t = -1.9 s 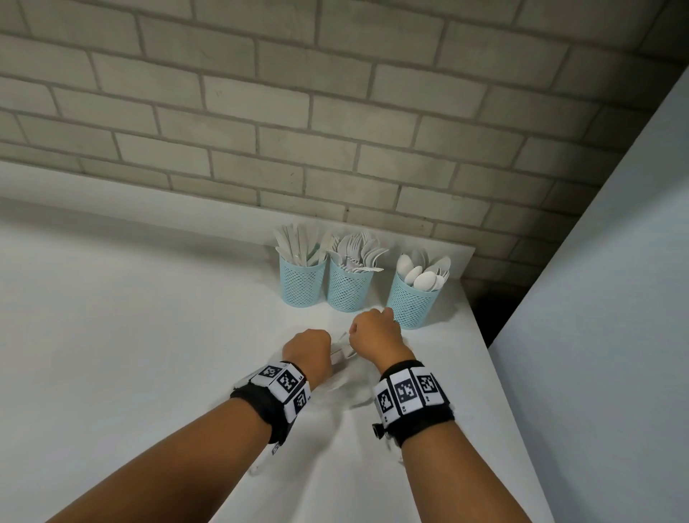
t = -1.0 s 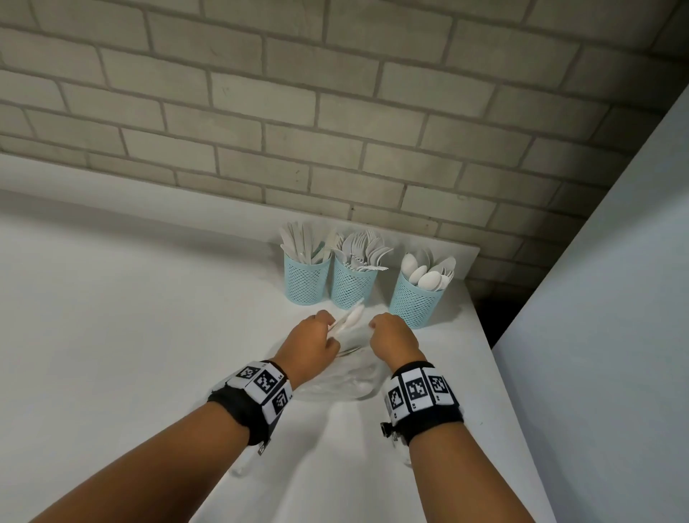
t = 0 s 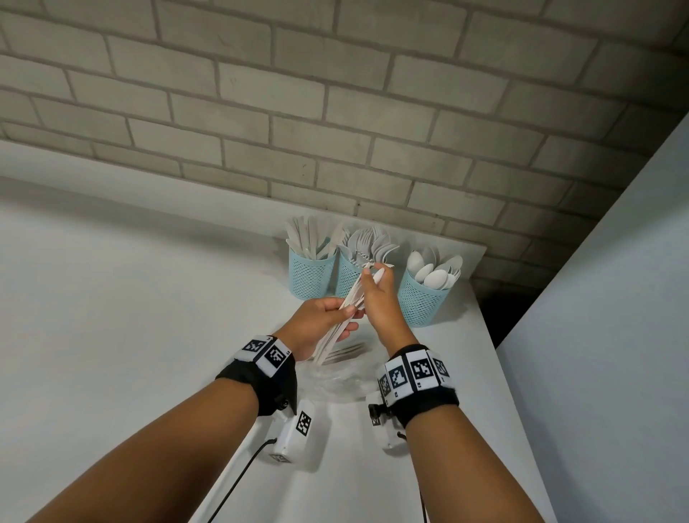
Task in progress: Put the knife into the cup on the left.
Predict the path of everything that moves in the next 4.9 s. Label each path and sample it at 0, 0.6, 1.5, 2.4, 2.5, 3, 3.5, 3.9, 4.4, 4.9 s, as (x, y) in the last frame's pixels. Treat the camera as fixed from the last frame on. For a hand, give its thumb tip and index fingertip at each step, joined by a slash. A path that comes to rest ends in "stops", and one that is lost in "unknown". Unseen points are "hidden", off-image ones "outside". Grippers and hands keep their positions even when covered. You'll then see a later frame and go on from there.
clear plastic bag: (341, 373) (341, 373) (341, 373) (341, 373) (341, 373) (341, 373) (341, 373) (341, 373) (349, 385) (354, 384)
first bunch of white plastic knives: (340, 318) (341, 303) (343, 301) (367, 257) (376, 221) (336, 228) hidden hidden hidden hidden
white plastic spoon: (360, 293) (448, 239) hidden hidden hidden hidden hidden hidden hidden hidden
left hand: (354, 307)/(361, 302) (345, 287)/(355, 294) (354, 292)/(362, 291) (336, 287)/(355, 303) (336, 292)/(349, 311) (340, 362)/(336, 346) (337, 371)/(339, 348) (346, 369)/(339, 354) (348, 371)/(334, 360) (333, 357)/(335, 352)
right hand: (369, 269)/(373, 262) (473, 215)/(494, 205) (361, 264)/(366, 270) (367, 235)/(361, 233) (377, 204)/(373, 200) (328, 217)/(329, 214) (310, 241)/(306, 242) (342, 275)/(335, 280) (374, 348)/(364, 337) (383, 356)/(380, 343)

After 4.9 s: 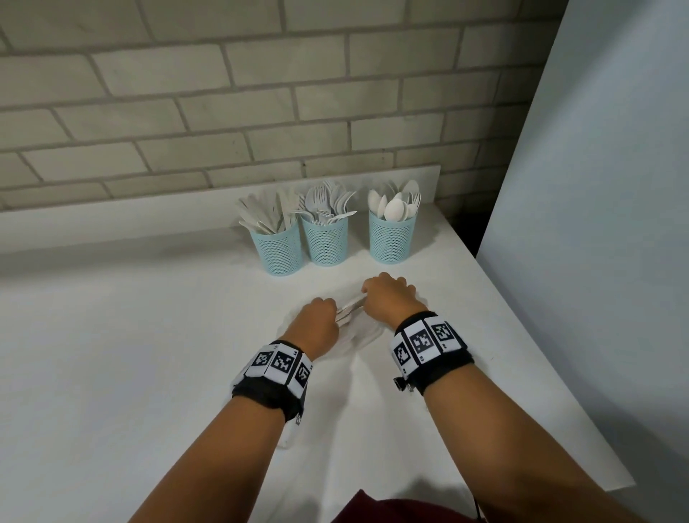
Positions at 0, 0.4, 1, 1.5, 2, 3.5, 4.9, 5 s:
clear plastic bag: (353, 332) (353, 331) (352, 327) (347, 328) (339, 329) stops
second bunch of white plastic knives: (349, 311) (349, 312) (341, 300) (324, 296) (309, 276) (312, 261) (310, 272) (313, 258)
white plastic spoon: hidden hidden hidden (351, 305) (340, 264) hidden hidden hidden
left hand: (327, 317)/(329, 312) (337, 321)/(330, 317) (339, 307)/(317, 319) (329, 307)/(321, 319) (314, 280)/(322, 279) (321, 249)/(331, 242) (326, 247)/(335, 265) (318, 244)/(330, 264)
right hand: (374, 299)/(368, 289) (375, 299)/(369, 290) (379, 294)/(376, 285) (385, 294)/(378, 290) (348, 242)/(355, 229) (329, 175)/(328, 167) (298, 239)/(305, 228) (304, 226)/(311, 224)

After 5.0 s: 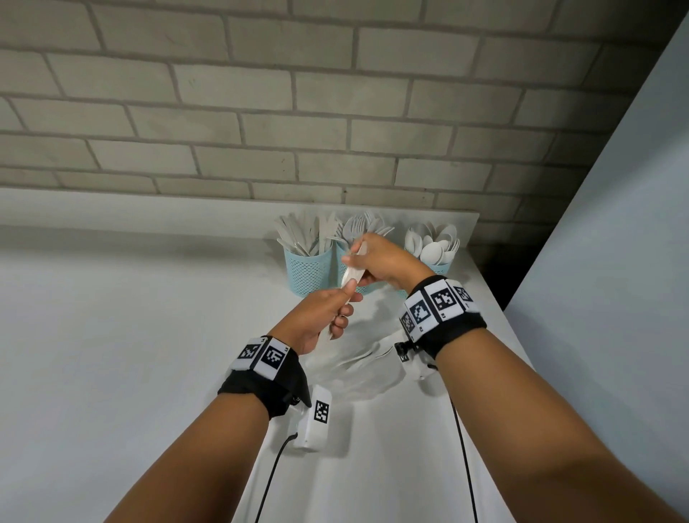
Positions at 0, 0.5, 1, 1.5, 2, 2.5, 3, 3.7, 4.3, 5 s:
clear plastic bag: (361, 369) (361, 369) (361, 369) (361, 369) (361, 369) (361, 369) (380, 368) (371, 367) stops
second bunch of white plastic knives: (346, 289) (332, 278) (334, 258) (341, 191) hidden hidden hidden hidden hidden hidden
bunch of white plastic spoons: (366, 354) (366, 354) (366, 354) (366, 354) (366, 354) (369, 352) (371, 355) (352, 315) (353, 302) (389, 279)
left hand: (354, 277)/(361, 298) (321, 248)/(346, 265) (314, 267)/(335, 287) (325, 289)/(332, 299) (344, 350)/(344, 348) (361, 358)/(349, 347) (365, 363)/(351, 366) (351, 320)/(359, 320) (357, 302)/(362, 298) (368, 288)/(369, 299)
right hand: (342, 256)/(348, 255) (322, 252)/(336, 251) (336, 217)/(342, 222) (345, 160)/(359, 159) (305, 222)/(311, 224) (367, 324)/(374, 328) (399, 332)/(392, 326) (388, 289)/(374, 284) (369, 265)/(365, 262) (401, 267)/(398, 248)

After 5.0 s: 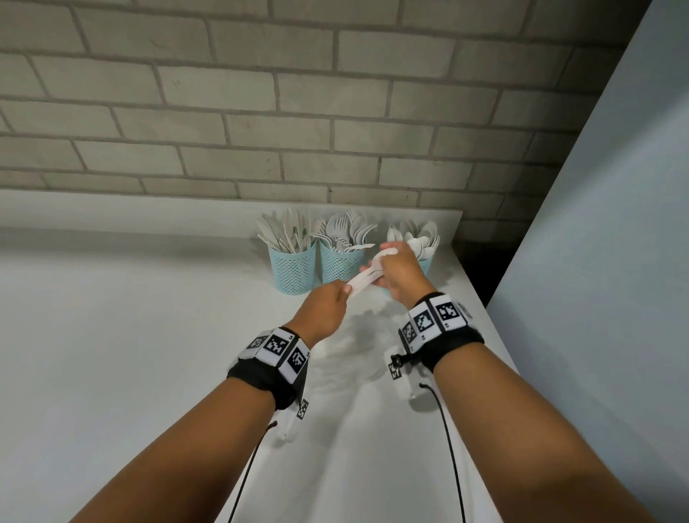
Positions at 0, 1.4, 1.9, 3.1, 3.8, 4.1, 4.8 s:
clear plastic bag: (350, 361) (339, 364) (331, 361) (352, 351) (347, 352) stops
white plastic spoon: hidden hidden hidden hidden (358, 352) (365, 342) (366, 335)
left hand: (348, 283)/(349, 295) (325, 369)/(313, 351) (304, 389)/(302, 332) (336, 339)/(344, 324) (341, 351)/(323, 352) (340, 331)/(320, 351) (328, 343)/(324, 343)
right hand: (381, 263)/(378, 244) (357, 343)/(348, 347) (367, 384)/(359, 326) (368, 357)/(367, 342) (371, 356)/(365, 348) (363, 347)/(374, 352) (361, 335)/(364, 334)

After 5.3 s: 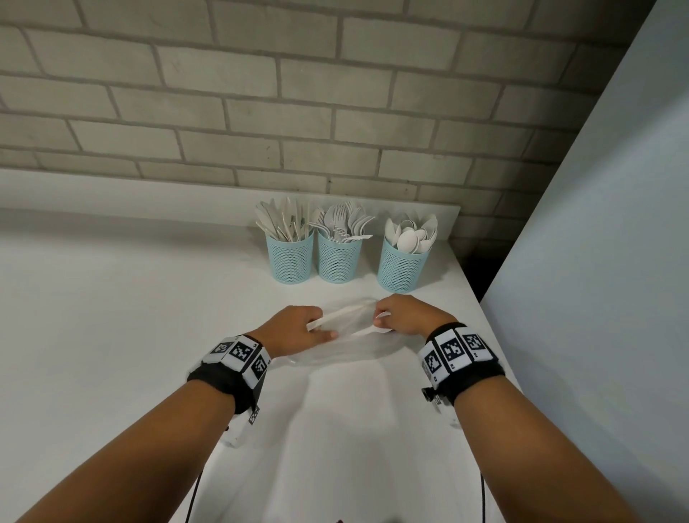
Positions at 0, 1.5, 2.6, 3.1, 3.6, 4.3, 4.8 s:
clear plastic bag: (342, 336) (318, 333) stops
single white plastic knife: (332, 316) (297, 245) hidden hidden hidden hidden hidden
white plastic spoon: (369, 329) (380, 272) hidden hidden hidden hidden hidden
left hand: (334, 328)/(311, 332) (305, 248)/(303, 228) (294, 210)/(287, 218) (308, 229)/(243, 192) (308, 250)/(275, 218) (301, 265)/(285, 234) (305, 268)/(281, 239)
right hand: (376, 322)/(376, 321) (371, 250)/(369, 247) (412, 207)/(400, 196) (361, 198)/(364, 177) (288, 250)/(299, 246) (243, 243)/(270, 191) (272, 215)/(276, 206)

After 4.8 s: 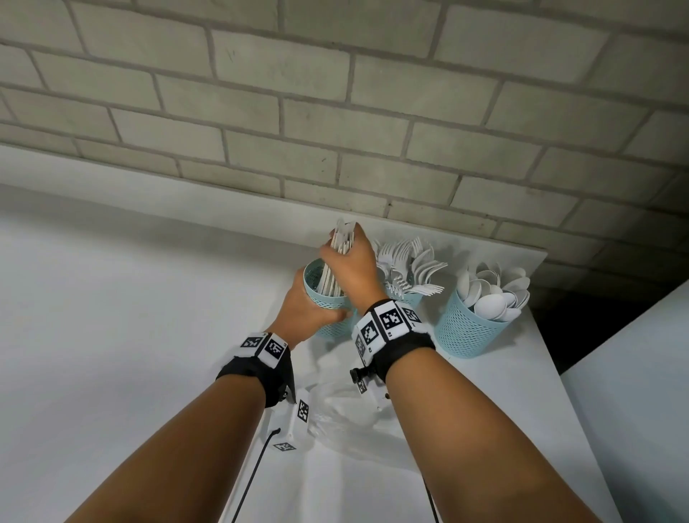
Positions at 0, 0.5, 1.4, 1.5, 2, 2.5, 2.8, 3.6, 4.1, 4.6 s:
blue mesh cup of knives: (328, 304) (327, 305) (328, 305) (327, 305) (325, 300) (323, 298) (336, 294) (332, 288) stops
blue mesh cup of forks: (404, 300) (404, 300) (404, 300) (404, 300) (404, 300) (404, 300) (404, 300) (394, 309) (399, 305) (410, 330)
left hand: (352, 315)/(327, 271) (352, 314)/(326, 267) (352, 314)/(324, 270) (354, 310)/(325, 268) (353, 309)/(324, 266) (356, 306)/(329, 262) (354, 302)/(327, 256) (376, 310)/(356, 282) (422, 317)/(376, 271) (413, 337)/(412, 296)
right hand: (321, 249)/(328, 239) (294, 255)/(331, 215) (297, 253)/(339, 213) (298, 253)/(342, 213) (322, 229)/(336, 221) (301, 240)/(336, 201) (389, 258)/(379, 247) (419, 265)/(438, 273) (427, 267)/(441, 257) (406, 265)/(408, 237)

